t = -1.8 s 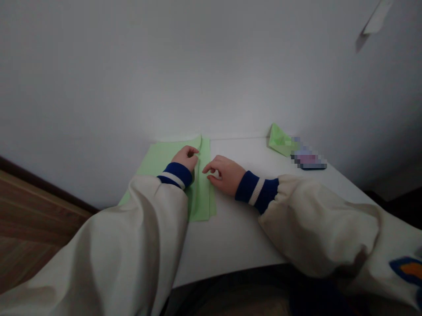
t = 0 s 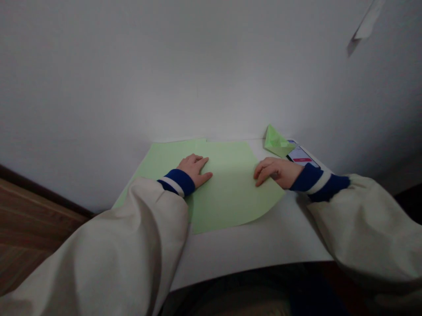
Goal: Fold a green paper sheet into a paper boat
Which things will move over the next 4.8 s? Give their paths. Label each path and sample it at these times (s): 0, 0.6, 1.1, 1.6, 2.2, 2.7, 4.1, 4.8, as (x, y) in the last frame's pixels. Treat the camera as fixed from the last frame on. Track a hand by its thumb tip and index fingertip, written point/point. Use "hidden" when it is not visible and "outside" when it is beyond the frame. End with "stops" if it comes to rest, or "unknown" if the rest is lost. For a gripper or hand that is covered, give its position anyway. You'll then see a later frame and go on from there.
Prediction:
green paper sheet: (228, 182) (234, 176) (237, 168) (238, 173) (239, 177) (243, 179) (247, 185) (247, 182)
left hand: (210, 173)/(207, 159) (208, 171)/(205, 156) (206, 157)/(206, 153) (207, 162)/(205, 147) (211, 163)/(210, 156) (212, 167)/(214, 159) (220, 160)/(223, 154) (215, 150)/(218, 148)
right hand: (262, 185)/(258, 186) (265, 177)/(261, 181) (261, 164)/(268, 171) (260, 163)/(260, 167) (261, 161)/(261, 166) (262, 160)/(266, 165) (238, 161)/(232, 157) (243, 157)/(233, 151)

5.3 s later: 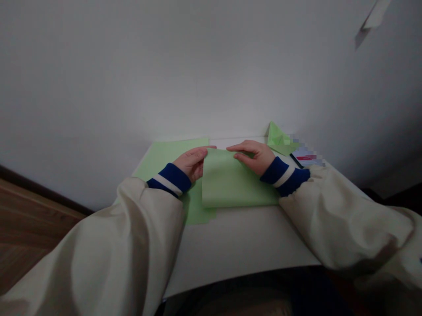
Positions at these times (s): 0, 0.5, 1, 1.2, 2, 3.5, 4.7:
green paper sheet: (239, 180) (239, 180) (239, 182) (239, 182) (237, 181) (247, 182) (246, 183)
left hand: (209, 151)/(215, 148) (210, 150)/(213, 146) (215, 161)/(216, 152) (216, 161)/(216, 152) (218, 154)/(217, 151) (224, 162)/(224, 155) (222, 162)/(221, 156)
right hand: (235, 155)/(226, 151) (236, 155)/(227, 149) (234, 158)/(223, 153) (231, 160)/(220, 155) (228, 158)/(225, 159) (228, 156)/(223, 154) (225, 155)/(226, 155)

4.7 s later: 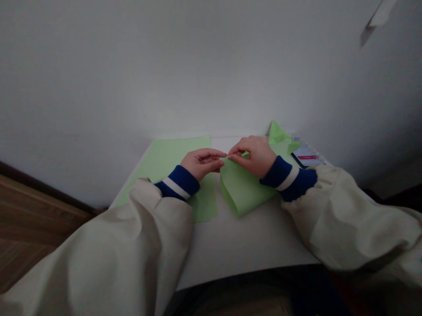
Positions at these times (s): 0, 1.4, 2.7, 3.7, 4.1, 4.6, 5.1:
green paper sheet: (249, 184) (234, 175) (229, 170) (227, 173) (233, 175) stops
left hand: (226, 164)/(225, 157) (203, 146)/(203, 142) (195, 149)/(195, 145) (193, 149)/(194, 145) (202, 157)/(204, 154) (203, 160)/(204, 155) (198, 161)/(207, 161)
right hand: (229, 156)/(230, 156) (236, 160)/(226, 147) (254, 158)/(247, 149) (250, 157)/(250, 155) (255, 147)/(255, 148) (255, 150)/(255, 151) (253, 151)/(249, 153)

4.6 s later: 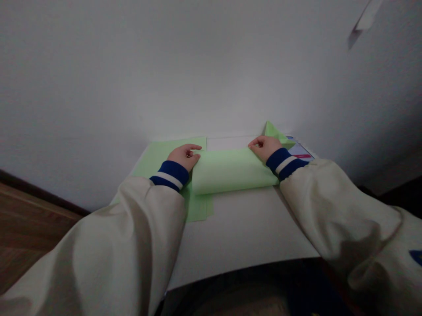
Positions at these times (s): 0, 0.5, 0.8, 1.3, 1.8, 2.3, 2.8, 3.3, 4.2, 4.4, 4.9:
green paper sheet: (231, 172) (229, 170) (227, 169) stops
left hand: (199, 156)/(200, 151) (194, 157)/(203, 158) (195, 156)/(202, 157) (210, 166)/(203, 160) (211, 177)/(204, 160) (209, 185)/(205, 159) (209, 185)/(208, 158) (209, 185)/(214, 164) (231, 181)/(214, 162) (229, 183)/(213, 163) (213, 188)/(214, 161)
right hand: (251, 146)/(251, 148) (249, 148)/(245, 149) (248, 147)/(243, 148) (241, 159)/(245, 152) (242, 168)/(243, 152) (244, 175)/(245, 157) (244, 176)/(242, 156) (243, 177)/(231, 169) (230, 184)/(231, 165) (231, 184)/(229, 162) (243, 183)/(235, 158)

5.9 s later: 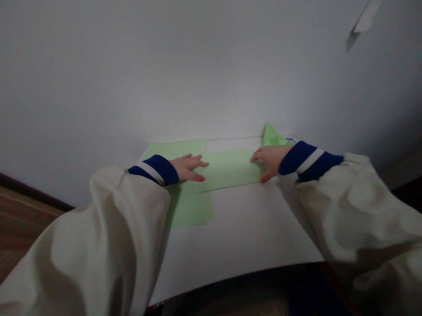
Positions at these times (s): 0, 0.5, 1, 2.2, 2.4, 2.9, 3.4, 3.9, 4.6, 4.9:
green paper sheet: (227, 169) (225, 164) (225, 154) (226, 147) (225, 148) (226, 143) (223, 148) (222, 146) (223, 152) (223, 153)
left hand: (203, 183)/(206, 165) (223, 178)/(219, 159) unknown
right hand: (261, 182)/(251, 164) (237, 180)/(227, 173) (236, 163)/(235, 161) (238, 152)/(236, 152) (238, 152)/(237, 152) (233, 156)/(230, 157) (248, 156)/(245, 157) (244, 152)/(241, 147) (240, 159)/(235, 162) (247, 161)/(242, 163)

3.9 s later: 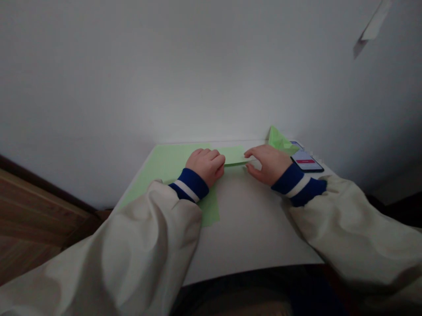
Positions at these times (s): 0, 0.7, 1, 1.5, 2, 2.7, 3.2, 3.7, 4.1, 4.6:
green paper sheet: (232, 156) (232, 162) (232, 162) (230, 163) (231, 162) (232, 163) (240, 172) (244, 173) stops
left hand: (221, 164)/(219, 166) (221, 171)/(221, 170) (214, 171)/(216, 171) (204, 168)/(204, 168) (213, 157)/(211, 152) (213, 156)/(215, 152) (237, 160)/(240, 159) (238, 164)/(244, 156) (237, 164)/(240, 154) (237, 162)/(239, 155)
right hand: (251, 163)/(248, 158) (248, 169)/(243, 171) (254, 170)/(249, 171) (259, 169)/(256, 170) (248, 175)/(245, 175) (247, 181)/(240, 182) (247, 165)/(248, 163) (246, 161)/(246, 159) stops

